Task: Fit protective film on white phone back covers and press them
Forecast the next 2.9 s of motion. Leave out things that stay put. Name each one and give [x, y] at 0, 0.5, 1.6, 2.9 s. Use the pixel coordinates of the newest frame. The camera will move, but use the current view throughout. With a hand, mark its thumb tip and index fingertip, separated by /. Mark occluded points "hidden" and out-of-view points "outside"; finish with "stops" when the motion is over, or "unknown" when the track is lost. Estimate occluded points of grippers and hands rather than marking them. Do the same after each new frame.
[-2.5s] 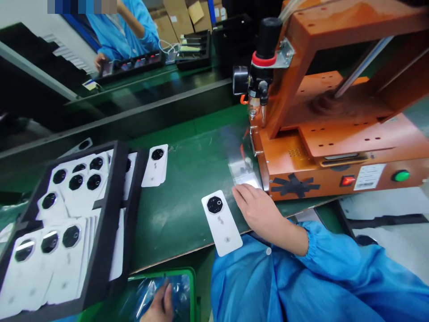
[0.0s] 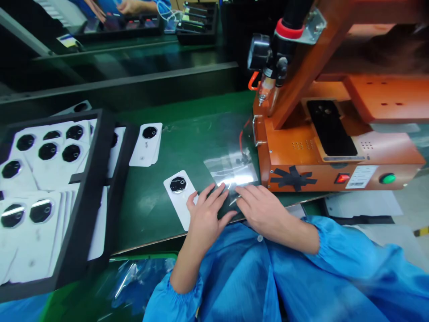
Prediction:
white phone back cover with round black camera: [182, 199] [189, 203] [210, 200] [292, 208]
left hand: [233, 209]/[229, 193] [207, 227]/[197, 208] [226, 222]/[217, 207] unknown
right hand: [242, 208]/[240, 206] [210, 177]/[215, 184] [202, 179]/[203, 183] [326, 238]/[301, 221]

